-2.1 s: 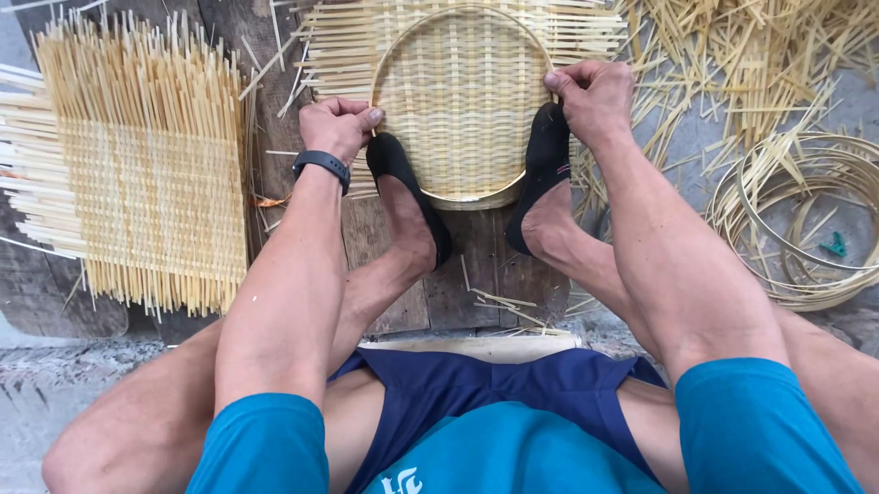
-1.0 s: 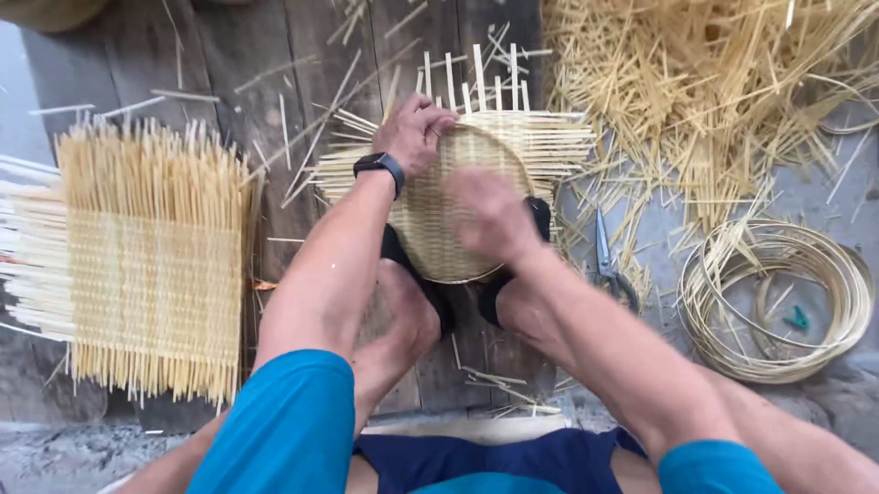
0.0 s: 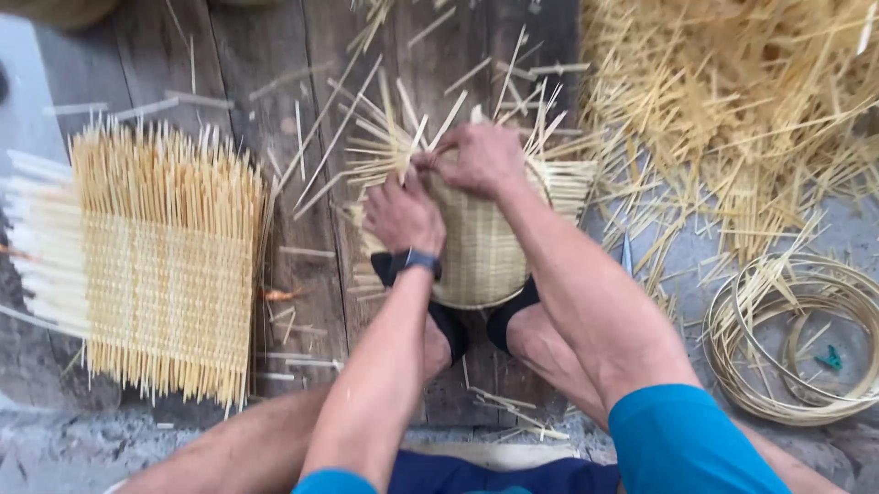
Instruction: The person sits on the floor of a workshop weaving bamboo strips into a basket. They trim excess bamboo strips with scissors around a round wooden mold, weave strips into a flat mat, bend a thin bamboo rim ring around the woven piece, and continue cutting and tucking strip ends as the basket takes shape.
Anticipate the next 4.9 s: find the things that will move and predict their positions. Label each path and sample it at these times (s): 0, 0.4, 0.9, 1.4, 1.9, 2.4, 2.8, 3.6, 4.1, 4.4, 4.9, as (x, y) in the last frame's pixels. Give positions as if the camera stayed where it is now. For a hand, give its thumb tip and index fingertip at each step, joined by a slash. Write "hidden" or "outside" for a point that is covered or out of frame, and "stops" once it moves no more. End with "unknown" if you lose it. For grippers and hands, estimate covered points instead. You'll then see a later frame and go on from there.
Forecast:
woven bamboo mat: (475, 226) (473, 231) (565, 169) (516, 191) (524, 186) (523, 196) (538, 196) (602, 199) (602, 199) (602, 199) (546, 199)
thin bamboo rim ring: (478, 228) (476, 232) (575, 173) (527, 200) (534, 191) (530, 203) (545, 201) (616, 202) (616, 202) (616, 202) (554, 200)
round wooden mold: hidden hidden hidden (527, 199) (533, 191) (529, 201) (545, 200) (615, 202) (615, 202) (615, 202) (554, 199)
silver scissors with gray handles: (628, 261) (628, 261) (628, 261) (611, 305) (622, 313) (564, 222) (598, 256) (652, 261) (658, 254) (663, 268) (630, 303)
left hand: (411, 180)/(394, 182) (399, 165)/(403, 188) (537, 161)/(473, 145) (508, 232)/(525, 177) (534, 249)/(536, 182) (534, 237)/(501, 159) (543, 237)/(511, 157) (675, 305)/(665, 303) (674, 294)/(669, 282) (692, 294)/(681, 272) (562, 248)/(521, 168)
right hand: (413, 174)/(442, 165) (424, 154)/(452, 156) (773, 289)/(771, 297) (621, 345)/(649, 324) (622, 345)/(631, 330) (588, 255)/(610, 249) (614, 280)/(641, 263) (685, 306)/(676, 291) (687, 311)/(677, 298) (678, 307)/(673, 282) (629, 322)/(652, 330)

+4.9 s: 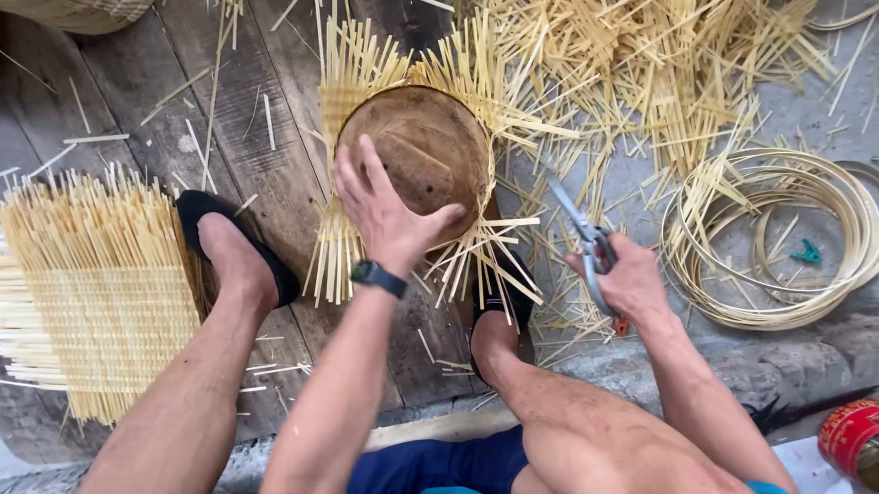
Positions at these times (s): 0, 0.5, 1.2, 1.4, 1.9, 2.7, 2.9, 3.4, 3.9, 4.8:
woven bamboo mat: (412, 165) (405, 167) (414, 172) (415, 174) (418, 183) (413, 189) (416, 191) (413, 199) (409, 193) (420, 172)
thin bamboo rim ring: (413, 166) (407, 168) (416, 175) (416, 177) (419, 186) (415, 191) (418, 193) (413, 200) (413, 194) (426, 175)
round wooden mold: (413, 165) (407, 168) (416, 175) (416, 177) (421, 186) (415, 190) (418, 193) (413, 200) (412, 193) (426, 173)
silver scissors with gray handles: (588, 236) (520, 169) (533, 145) (501, 124) (498, 128) (514, 140) (502, 134) (488, 140) (621, 162) (774, 492)
left hand: (462, 207)/(376, 139) (454, 199)/(355, 148) (460, 212)/(370, 143) (459, 215)/(372, 145) (440, 237)/(393, 144) (439, 227)/(385, 151) (440, 227)/(385, 150) (414, 244)/(420, 158) (440, 230)/(424, 155) (449, 191)/(403, 128)
right hand: (568, 262)/(601, 264) (530, 196)/(557, 191) (551, 160)/(574, 158) (524, 147)/(549, 131) (527, 131)/(552, 118) (544, 143)/(566, 144) (522, 151)/(556, 133) (526, 145)/(543, 139) (606, 195)/(608, 201) (716, 468)/(734, 475)

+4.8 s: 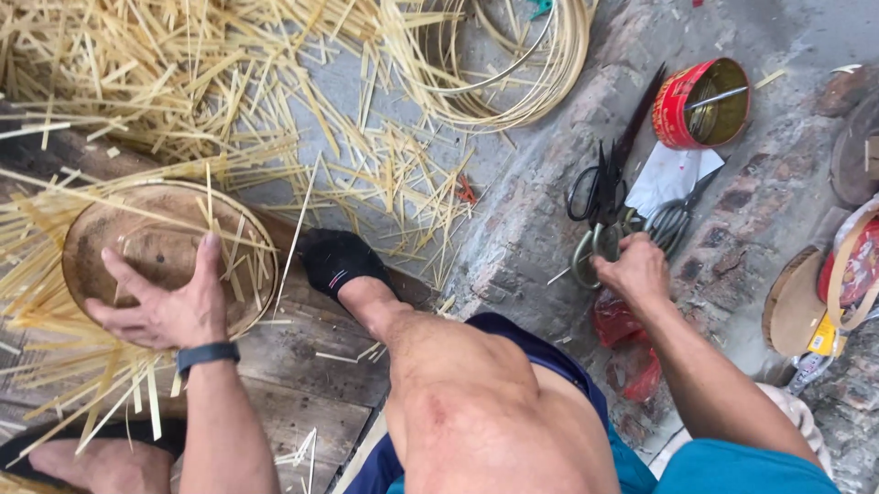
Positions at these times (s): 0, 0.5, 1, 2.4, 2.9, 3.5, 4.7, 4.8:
woven bamboo mat: (168, 263) (165, 275) (163, 279) (168, 287) (173, 290) (185, 290) (205, 293) (205, 293)
thin bamboo rim ring: (170, 263) (166, 277) (167, 280) (169, 288) (175, 291) (185, 290) (205, 293) (205, 293)
round wooden mold: (169, 262) (164, 274) (165, 279) (169, 286) (175, 289) (187, 288) (205, 293) (205, 293)
black-bladed scissors with green handles: (604, 231) (561, 267) (171, 224) (179, 177) (177, 180) (119, 215) (255, 147) (230, 163)
small bunch of bamboo offcuts: hidden hidden hidden hidden hidden hidden (118, 303) (67, 310)
left hand: (215, 252)/(103, 247) (214, 253)/(70, 261) (222, 265)/(80, 273) (230, 290)/(86, 282) (219, 289)/(74, 285) (229, 314)/(117, 267) (123, 324)/(103, 309) (59, 323)/(54, 312)
right hand: (615, 250)/(633, 241) (558, 281)/(567, 259) (257, 217)/(280, 167) (252, 140)/(270, 127) (243, 141)/(262, 128) (200, 175)/(195, 136) (338, 175)/(334, 124) (300, 200)/(304, 172)

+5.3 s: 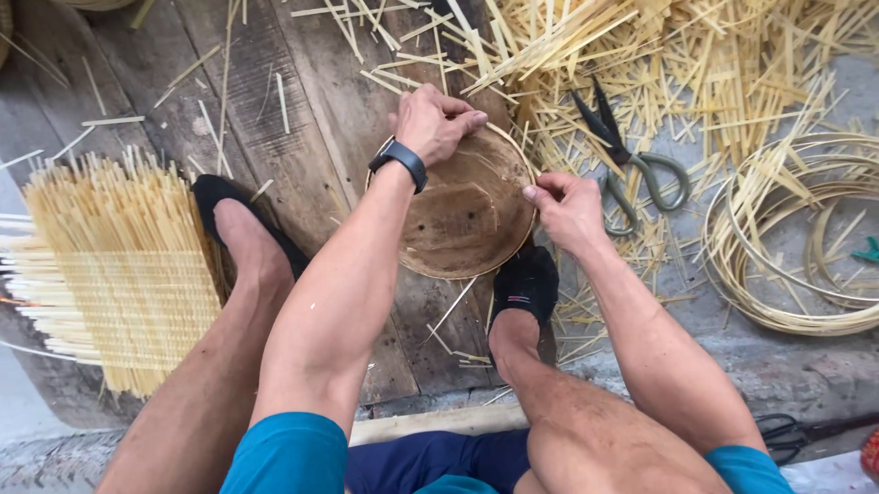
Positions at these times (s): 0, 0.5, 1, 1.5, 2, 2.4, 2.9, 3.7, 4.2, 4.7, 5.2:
woven bamboo mat: (453, 199) (457, 186) (461, 189) (456, 178) (454, 176) (451, 148) (381, 150) (420, 149) hidden hidden hidden
thin bamboo rim ring: (453, 199) (457, 186) (461, 189) (456, 178) (454, 176) (455, 151) (381, 150) (420, 149) hidden hidden hidden
round wooden mold: (456, 200) (457, 186) (462, 189) (456, 178) (454, 174) (466, 154) (531, 180) (636, 188) (650, 196) (648, 189) (635, 186)
left hand: (484, 115)/(466, 112) (386, 124)/(381, 122) (392, 160)/(380, 154) (407, 227)/(416, 226) (428, 244)/(431, 235) (422, 229)/(396, 167) (286, 153)/(323, 145) (386, 250)/(413, 225) unknown
right hand: (527, 188)/(535, 176) (530, 202)/(537, 196) (536, 200)/(540, 192) (517, 221)/(512, 224) (521, 214)/(516, 216) (442, 238)/(506, 135) (530, 232)/(574, 158) (597, 209)/(656, 152) (606, 213)/(673, 155) (606, 211)/(668, 152) (628, 206)/(694, 136)

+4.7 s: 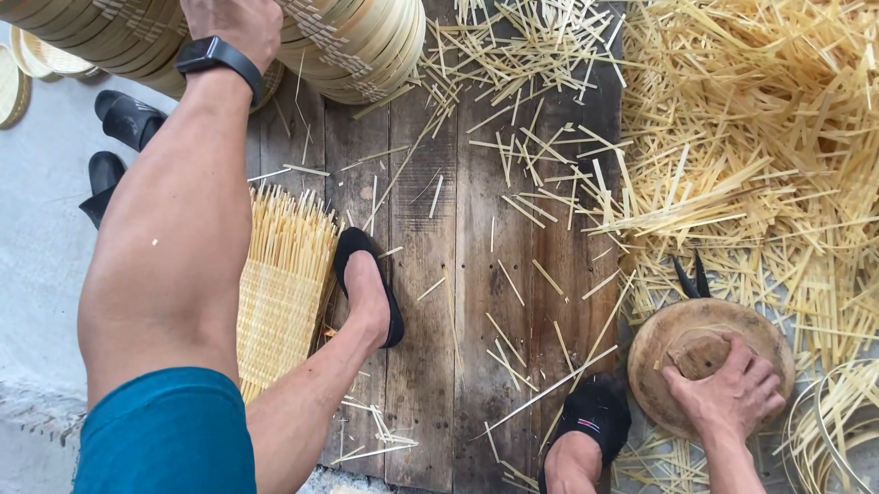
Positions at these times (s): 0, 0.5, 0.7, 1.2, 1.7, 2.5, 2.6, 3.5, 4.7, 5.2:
round wooden mold: (710, 366) (712, 358) (618, 342) (543, 284) (542, 266) hidden hidden hidden hidden hidden
woven bamboo mat: (279, 302) (279, 302) (279, 302) (233, 294) (153, 302) (532, 268) (532, 267) (554, 251) (532, 265) (532, 265)
thin bamboo rim ring: hidden hidden hidden hidden hidden hidden hidden hidden outside (582, 489)
left hand: outside/(257, 13) (453, 127)/(422, 130) (540, 289)/(531, 276) (315, 282)/(279, 240) (217, 255)/(217, 249) (498, 309)/(464, 262) (497, 305)/(462, 260) (522, 338)/(555, 286) (495, 373)/(547, 366) (475, 285)/(496, 351)
right hand: (665, 373)/(733, 340) (705, 373)/(768, 335) (723, 372)/(675, 320) (607, 339)/(596, 336) (642, 337)/(633, 334) (630, 313)/(639, 304) (636, 308)/(681, 288) (835, 431)/(870, 432) (537, 403)/(540, 369) (509, 357)/(512, 347)

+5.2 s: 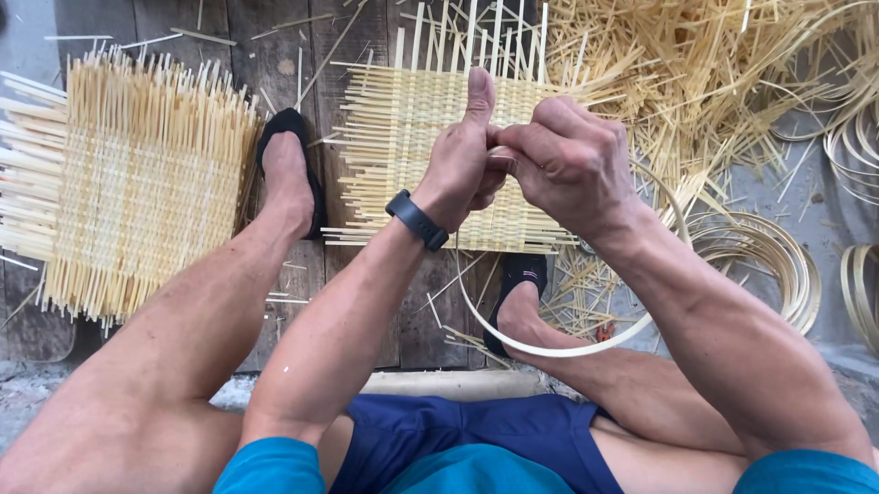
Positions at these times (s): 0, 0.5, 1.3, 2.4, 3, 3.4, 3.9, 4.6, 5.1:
thin bamboo rim ring: (570, 250) (508, 174) (491, 153) (469, 142) (466, 142) (465, 150) (467, 146) (472, 147) (457, 163)
left hand: (471, 80)/(482, 161) (405, 73)/(423, 99) (398, 86)/(412, 111) (393, 138)/(388, 136) (391, 153)/(382, 151) (391, 132)/(381, 142) (467, 83)/(462, 74) (473, 70)/(459, 83) (461, 85)/(443, 105)
right hand: (500, 155)/(505, 140) (630, 98)/(595, 113) (590, 109)/(571, 101) (540, 140)/(545, 129) (535, 142)/(541, 133) (536, 146)/(541, 138) (421, 234)/(427, 168) (484, 81)/(489, 65) (506, 97)/(513, 107)

